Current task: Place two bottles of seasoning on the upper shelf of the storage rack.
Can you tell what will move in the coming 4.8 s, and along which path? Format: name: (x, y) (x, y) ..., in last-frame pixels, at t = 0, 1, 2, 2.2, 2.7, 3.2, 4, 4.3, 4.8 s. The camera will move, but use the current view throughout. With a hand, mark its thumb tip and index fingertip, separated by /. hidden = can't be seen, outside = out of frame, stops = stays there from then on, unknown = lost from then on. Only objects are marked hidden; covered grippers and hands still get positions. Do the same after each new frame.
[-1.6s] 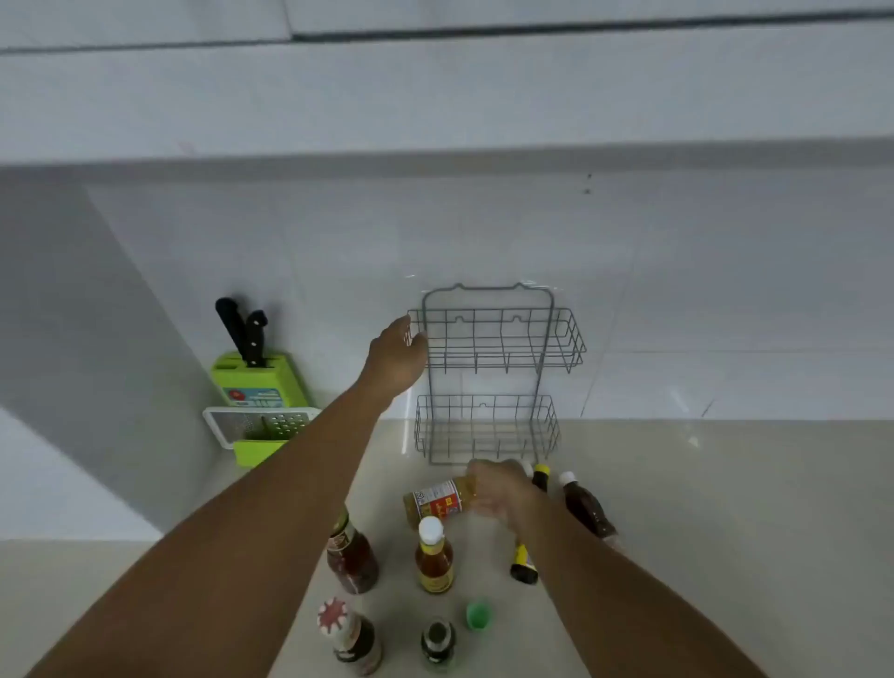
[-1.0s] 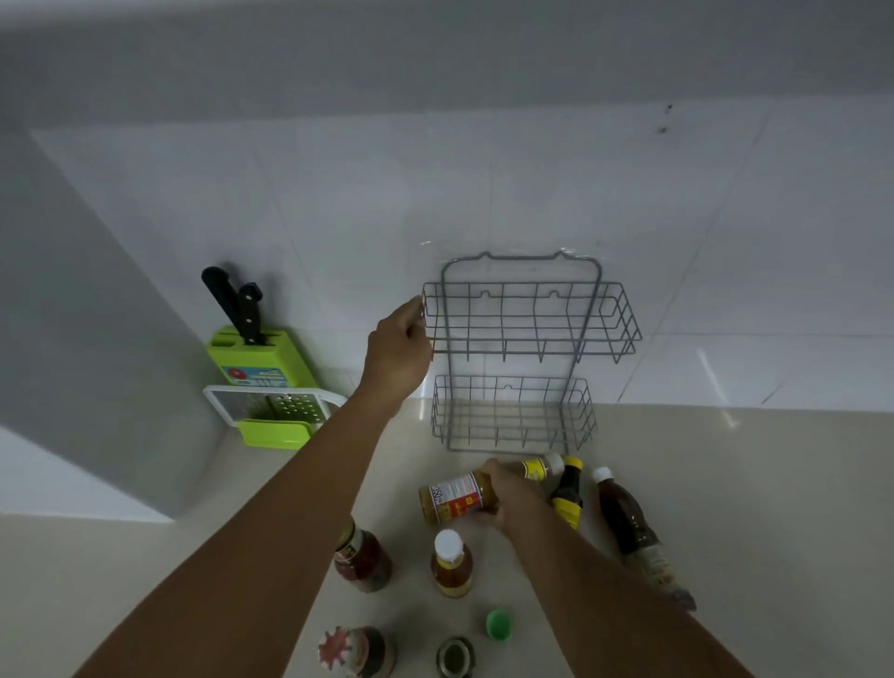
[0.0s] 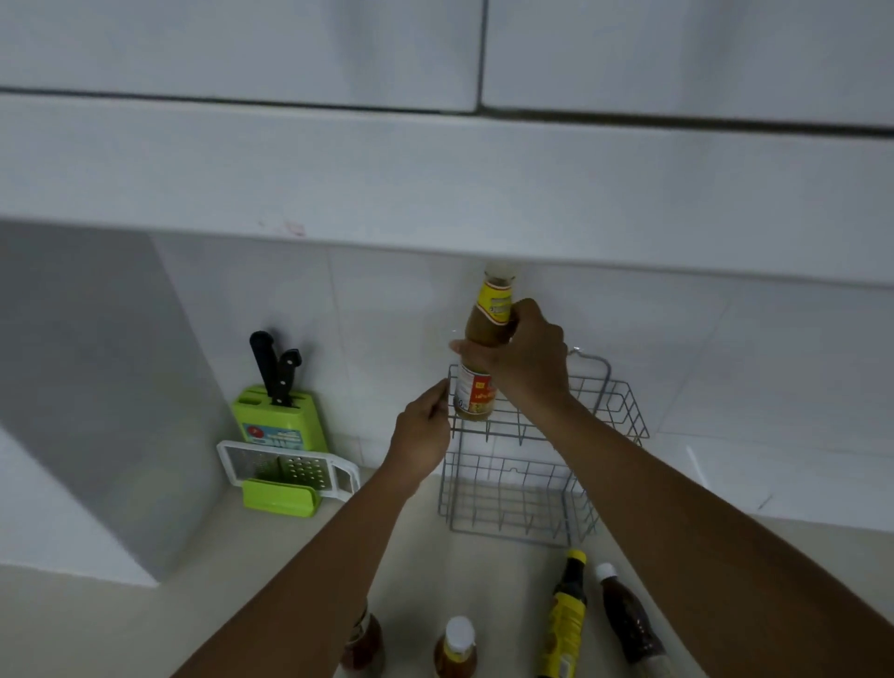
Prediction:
tall tan sauce bottle with yellow neck label: (485, 343) (471, 359) stops
Maggi bottle with yellow cap: (564, 622) (564, 622) (564, 622) (564, 647) (590, 631) (579, 353) (544, 386) (528, 388) (511, 390)
dark brown bottle with white cap: (631, 622) (631, 622) (631, 622) (649, 652) (659, 632) (653, 383) (583, 381) (574, 379) (551, 381)
left hand: (439, 398)/(449, 377) (438, 406)/(456, 387) (595, 576)/(581, 545) (587, 612)/(560, 568) (612, 616)/(597, 595) (611, 365)/(582, 316) (560, 346)/(549, 316) (538, 341)/(531, 325) (526, 345)/(518, 347)
right hand: (453, 343)/(498, 323) (435, 382)/(465, 353) (645, 557)/(641, 542) (623, 631)/(653, 595) (645, 647)/(658, 609) (624, 418)/(662, 364) (570, 398)/(586, 351) (564, 383)/(575, 345) (547, 391)/(554, 346)

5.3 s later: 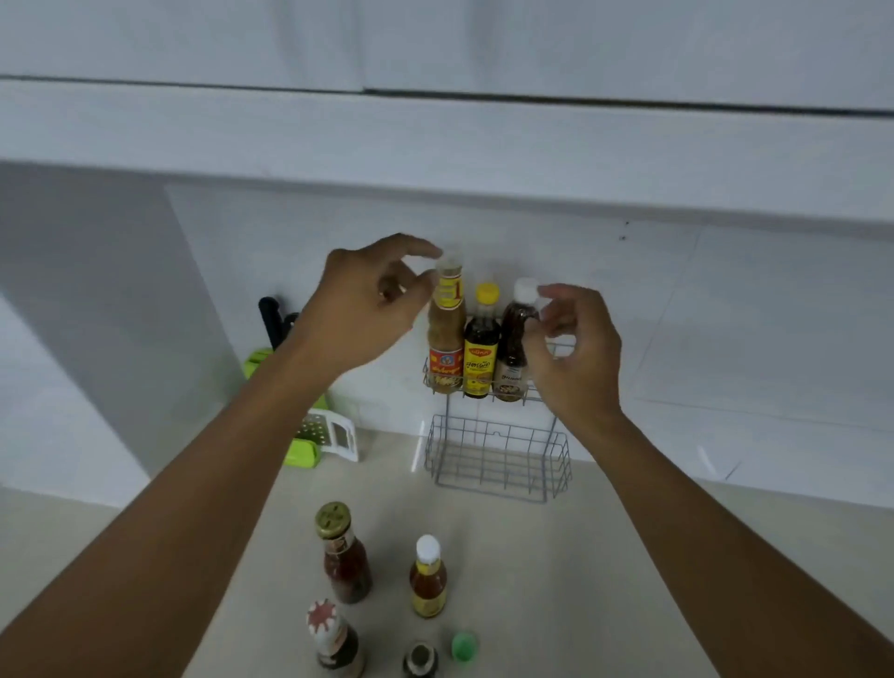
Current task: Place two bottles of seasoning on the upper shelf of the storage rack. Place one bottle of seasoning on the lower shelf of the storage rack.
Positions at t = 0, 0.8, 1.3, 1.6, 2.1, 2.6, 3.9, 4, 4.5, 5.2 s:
red sauce bottle with gold cap: (345, 556) (317, 547) (280, 503) (353, 440) (352, 460) (414, 420) (421, 422) stops
orange sauce bottle with white cap: (429, 577) (429, 577) (429, 577) (429, 577) (429, 577) (429, 577) (429, 577) (429, 577) (429, 577) (416, 554)
left hand: (420, 281)/(426, 262) (358, 582)/(360, 546) (352, 522)/(355, 515) (397, 453)/(387, 442) (412, 472)/(400, 465) (441, 448)/(431, 422) (409, 481)/(433, 452) (411, 480)/(433, 452) (392, 495)/(405, 476) (397, 564)/(416, 497)
right hand: (522, 334)/(529, 306) (318, 540)/(314, 502) (320, 430)/(365, 424) (417, 374)/(425, 394) (408, 377)/(421, 392) (424, 415)/(431, 411) (425, 422)/(441, 400) (425, 426)/(442, 406) (440, 442)/(460, 417) (423, 533)/(422, 512)

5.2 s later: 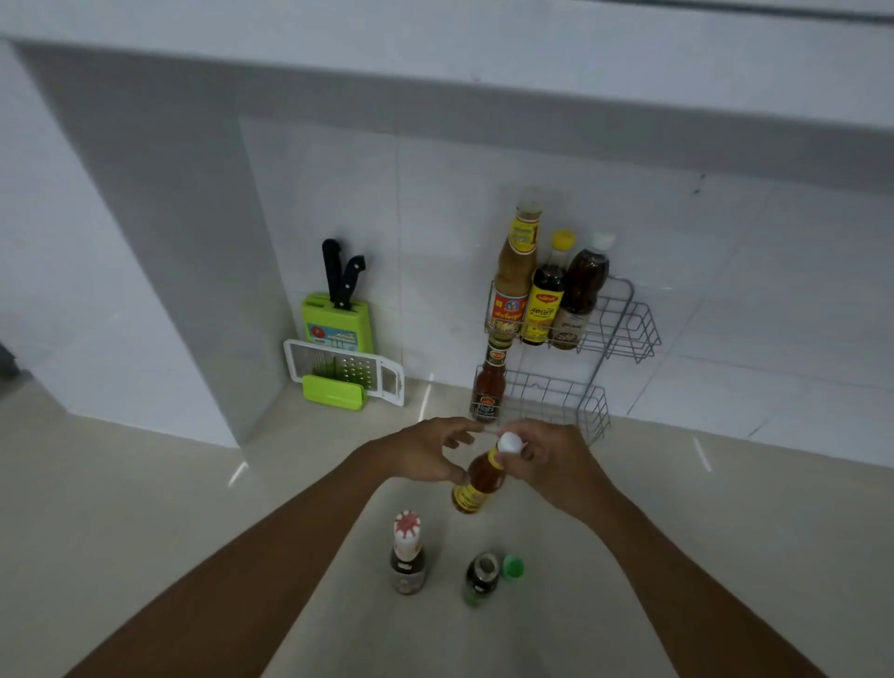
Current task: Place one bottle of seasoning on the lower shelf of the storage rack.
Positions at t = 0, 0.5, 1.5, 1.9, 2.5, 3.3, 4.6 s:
orange sauce bottle with white cap: (483, 475) (498, 386) (520, 381) (541, 370) (524, 376) stops
small dark bottle with green label: (481, 577) (481, 577) (481, 577) (481, 577) (481, 577) (481, 577) (532, 504)
green bottle cap: (513, 566) (513, 566) (513, 566) (513, 566) (513, 566) (513, 566) (585, 500)
left hand: (474, 479)/(484, 425) (486, 426)/(490, 412) (518, 404)/(514, 359) (497, 415)/(486, 377) (480, 413)/(487, 388) (467, 409)/(478, 389) (563, 534)/(547, 504)
right hand: (502, 452)/(500, 434) (548, 312)/(528, 305) (565, 334)/(560, 348) (535, 371)/(545, 355) (515, 380)/(525, 372) (516, 402)/(540, 379) (581, 514)/(586, 484)

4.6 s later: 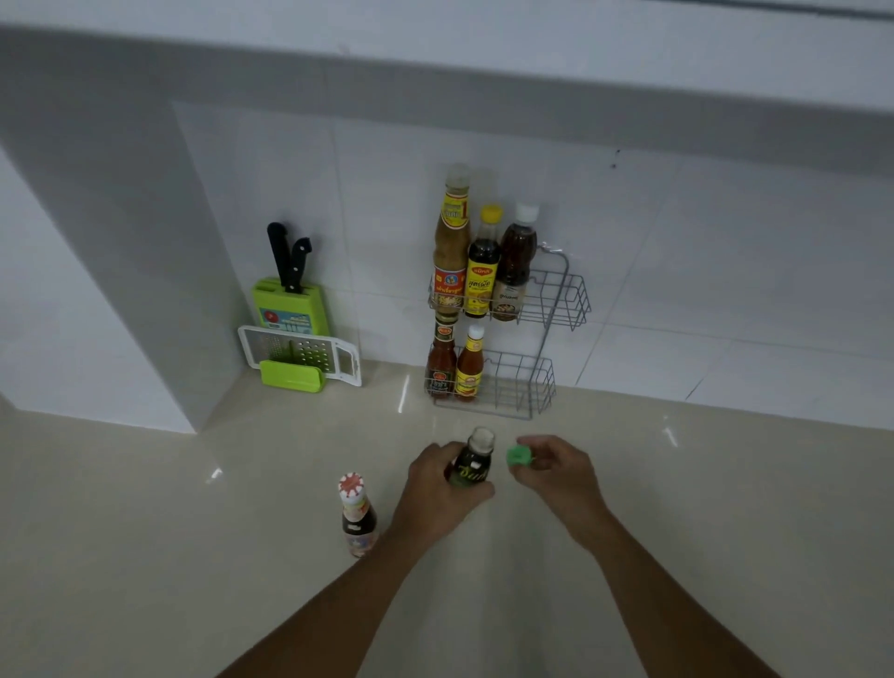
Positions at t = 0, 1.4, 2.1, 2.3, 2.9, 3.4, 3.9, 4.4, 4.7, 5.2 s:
small dark bottle with green label: (472, 463) (436, 382) (469, 377) (473, 364) (485, 332) (503, 350) (490, 371) stops
green bottle cap: (520, 456) (483, 333) (517, 325) (516, 321) (515, 311) (521, 345) (497, 357) stops
left hand: (493, 484)/(481, 460) (458, 401)/(482, 396) (495, 395)/(504, 383) (492, 387)/(494, 373) (491, 372)/(485, 335) (441, 381)/(429, 364) (433, 385)/(445, 361) (408, 399)/(417, 387) (351, 461)/(371, 455) (377, 544)/(378, 507)
right hand: (513, 468)/(517, 439) (503, 330)/(477, 321) (490, 315)/(520, 337) (505, 307)/(525, 337) (495, 324)/(496, 323) (503, 353)/(513, 347) (487, 368)/(496, 363) (498, 377)/(516, 355) (501, 388)/(506, 366) (349, 510)/(341, 469)

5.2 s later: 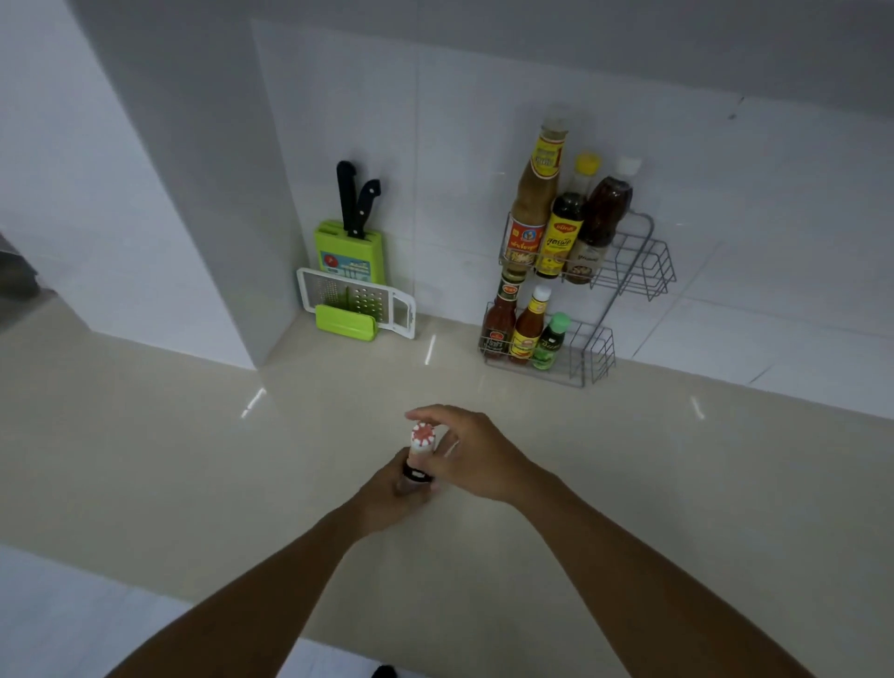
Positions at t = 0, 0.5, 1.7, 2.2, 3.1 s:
dark sauce bottle with red-and-white cap: (418, 461) (462, 438) (551, 346) (599, 327) (584, 341)
left hand: (436, 496)/(436, 461) (478, 470)/(474, 467) (563, 363)/(546, 327) (557, 372)/(545, 317) (498, 337)/(503, 319)
right hand: (419, 461)/(410, 421) (500, 374)/(541, 389) (609, 274)/(613, 320) (605, 306)/(616, 316) (577, 333)/(592, 329)

